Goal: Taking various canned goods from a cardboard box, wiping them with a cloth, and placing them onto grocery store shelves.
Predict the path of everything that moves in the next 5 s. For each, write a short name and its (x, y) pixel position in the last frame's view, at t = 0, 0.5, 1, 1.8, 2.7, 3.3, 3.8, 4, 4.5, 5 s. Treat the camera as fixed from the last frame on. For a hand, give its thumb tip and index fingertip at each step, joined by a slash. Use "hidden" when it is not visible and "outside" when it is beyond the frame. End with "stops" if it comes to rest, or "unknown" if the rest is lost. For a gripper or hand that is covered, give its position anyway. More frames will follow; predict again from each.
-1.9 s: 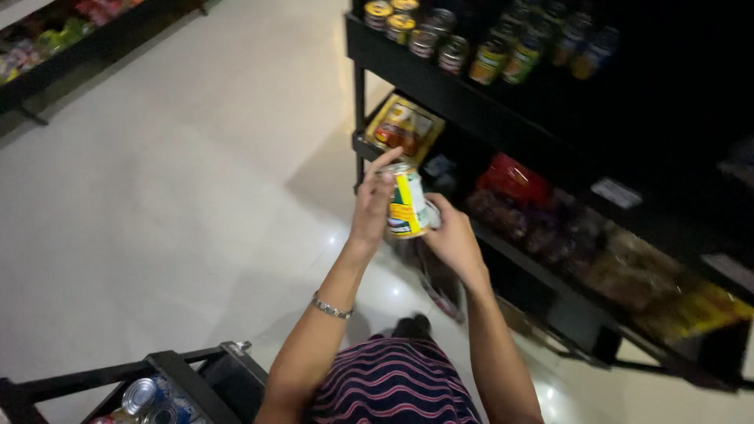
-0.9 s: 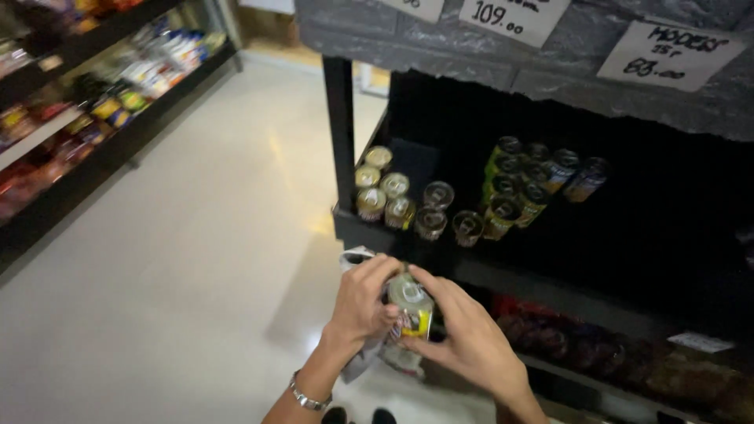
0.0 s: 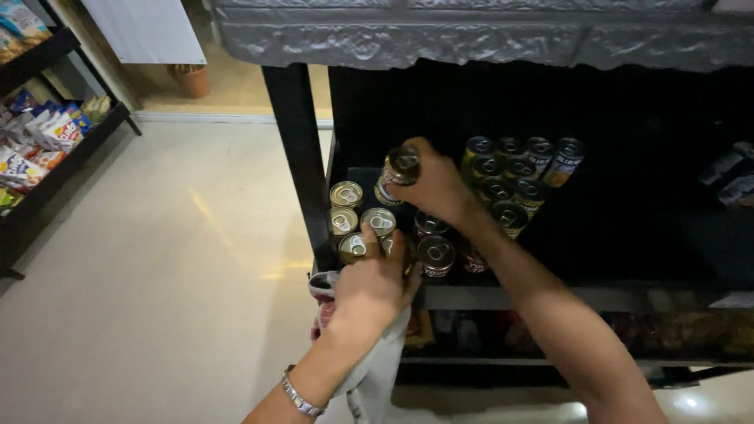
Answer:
green and yellow sardine can: (398, 174) (371, 199) (423, 201) hidden hidden hidden hidden hidden hidden hidden
floral cloth with white backing: (368, 353) (361, 362) outside outside outside hidden outside hidden hidden outside
left hand: (417, 269)/(398, 230) (412, 272)/(398, 227) (666, 402)/(661, 396) unknown
right hand: (387, 187)/(405, 145) (385, 187)/(384, 179) outside/(588, 395) outside outside unknown

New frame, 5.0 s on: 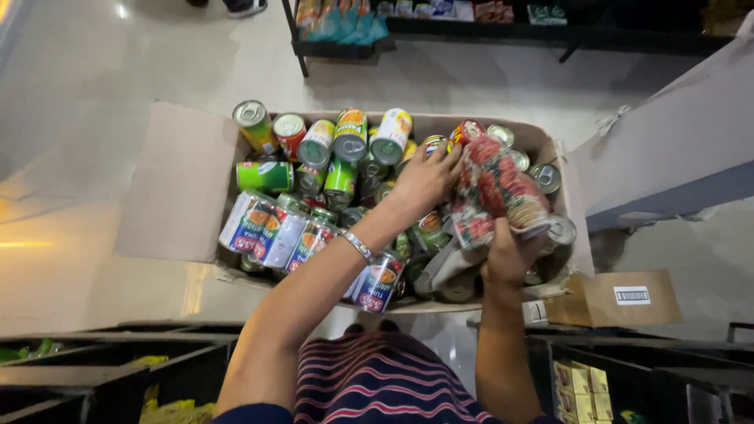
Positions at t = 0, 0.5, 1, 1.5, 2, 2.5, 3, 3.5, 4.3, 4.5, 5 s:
green and yellow sardine can: (436, 151) (432, 182) (346, 243) (238, 342) outside outside outside outside outside outside hidden
floral cloth with white backing: (495, 198) (526, 201) (382, 213) outside outside outside outside outside outside outside hidden
left hand: (448, 179)/(463, 155) (447, 211)/(441, 156) (373, 256)/(307, 240) (229, 408)/(205, 332) outside outside outside outside outside unknown
right hand: (496, 210)/(528, 182) (516, 232)/(566, 187) (389, 229)/(367, 214) outside outside outside outside outside unknown

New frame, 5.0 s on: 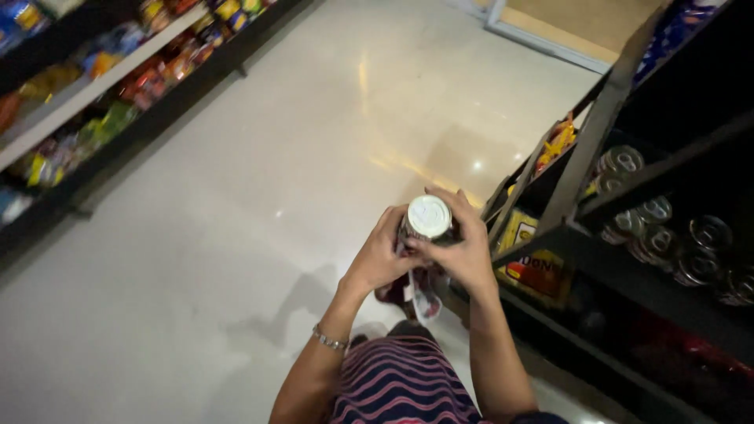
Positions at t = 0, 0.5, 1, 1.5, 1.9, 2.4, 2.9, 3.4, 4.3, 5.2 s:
green and yellow sardine can: (426, 221) (431, 156) (492, 123) (509, 93) (548, 57) (546, 84) (546, 84) (546, 84) hidden hidden
floral cloth with white backing: (415, 289) (411, 208) (446, 132) (444, 93) (491, 66) (458, 84) (431, 183) (488, 368) outside outside
left hand: (430, 264)/(416, 209) (422, 172)/(421, 132) (472, 126)/(492, 97) (469, 84)/(478, 83) (517, 56)/(532, 35) (474, 84)/(495, 65) (442, 172)/(468, 174) (449, 353)/(529, 359) outside outside
right hand: (410, 241)/(429, 192) (416, 162)/(453, 104) (474, 105)/(516, 97) (488, 74)/(530, 72) (532, 33)/(569, 30) (506, 70)/(550, 75) (430, 195)/(438, 203) (475, 379)/(492, 393) outside outside

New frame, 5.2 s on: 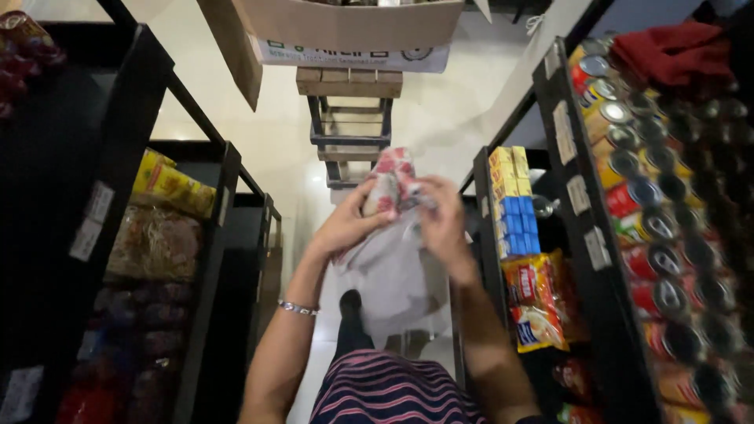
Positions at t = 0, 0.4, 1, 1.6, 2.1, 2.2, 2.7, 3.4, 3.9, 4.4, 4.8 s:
floral cloth with white backing: (391, 230) (378, 131) (392, 94) (386, 68) (378, 108) (356, 119) (370, 105) (347, 96) (350, 92) (336, 71) (331, 93)
left hand: (390, 209)/(380, 176) (353, 116)/(331, 92) (328, 71)/(314, 50) (296, 34)/(309, 29) (342, 77)/(347, 77) (347, 59)/(352, 57) (354, 51)/(354, 56) (276, 70)/(291, 68) (300, 85)/(306, 90) (250, 60)/(262, 48) (245, 73)/(246, 80)
right hand: (417, 200)/(418, 182) (411, 98)/(405, 95) (461, 84)/(459, 84) (483, 42)/(467, 40) (443, 52)/(432, 51) (439, 60)/(428, 60) (402, 49)/(392, 52) (385, 77)/(385, 77) (412, 69)/(377, 69) (422, 45)/(411, 29) (412, 59)/(412, 39)

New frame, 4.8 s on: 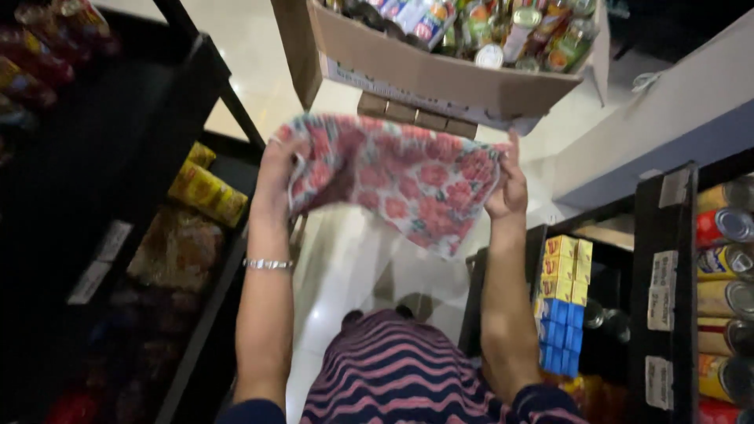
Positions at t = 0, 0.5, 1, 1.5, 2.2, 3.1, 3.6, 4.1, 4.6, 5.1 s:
floral cloth with white backing: (395, 177) (401, 171) (389, 148) (390, 151) (405, 193) (425, 162) (441, 168) (440, 162) (441, 204) (463, 187)
left hand: (303, 138)/(302, 146) (296, 129)/(303, 126) (274, 114)/(272, 106) (245, 111)/(216, 87) (401, 119)/(407, 107) (432, 130)/(400, 73) (422, 176)/(411, 141) (385, 179)/(388, 167) (408, 207)/(415, 180) (421, 191)/(422, 169)
right hand: (501, 158)/(506, 129) (515, 168)/(510, 142) (509, 156)/(517, 135) (548, 148)/(544, 143) (419, 119)/(415, 102) (446, 131)/(452, 111) (465, 111)/(475, 94) (492, 113)/(503, 100) (459, 159)/(455, 130) (504, 131)/(509, 84)

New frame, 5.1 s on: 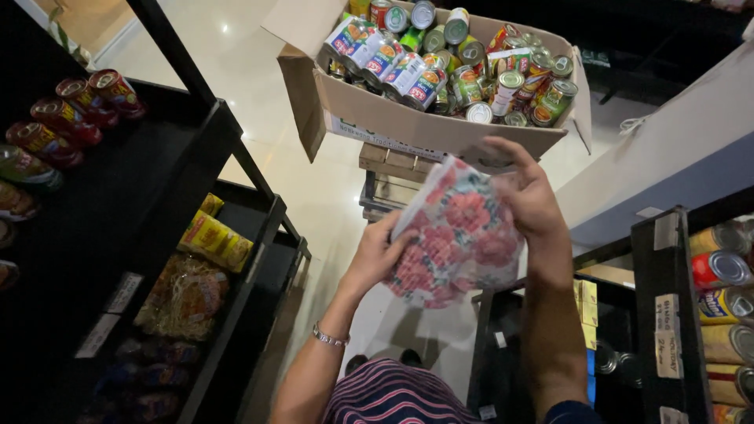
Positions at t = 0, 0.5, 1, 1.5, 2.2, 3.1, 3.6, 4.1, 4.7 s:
floral cloth with white backing: (454, 232) (404, 241) (397, 230) (409, 244) (382, 246) (396, 240) (387, 231) (395, 217) (423, 193)
left hand: (415, 236)/(415, 215) (361, 206)/(361, 184) (351, 197)/(356, 185) (353, 237)/(341, 211) (361, 239)/(351, 222) (344, 228)/(352, 216) (347, 209)/(338, 180) (354, 213)/(352, 186) (379, 179)/(359, 154)
right hand: (486, 182)/(488, 140) (458, 222)/(481, 190) (442, 228)/(442, 205) (446, 235)/(465, 182) (440, 263)/(434, 248) (421, 227)/(447, 178) (437, 210)/(435, 190) (446, 213)/(461, 173) (461, 201)/(460, 199)

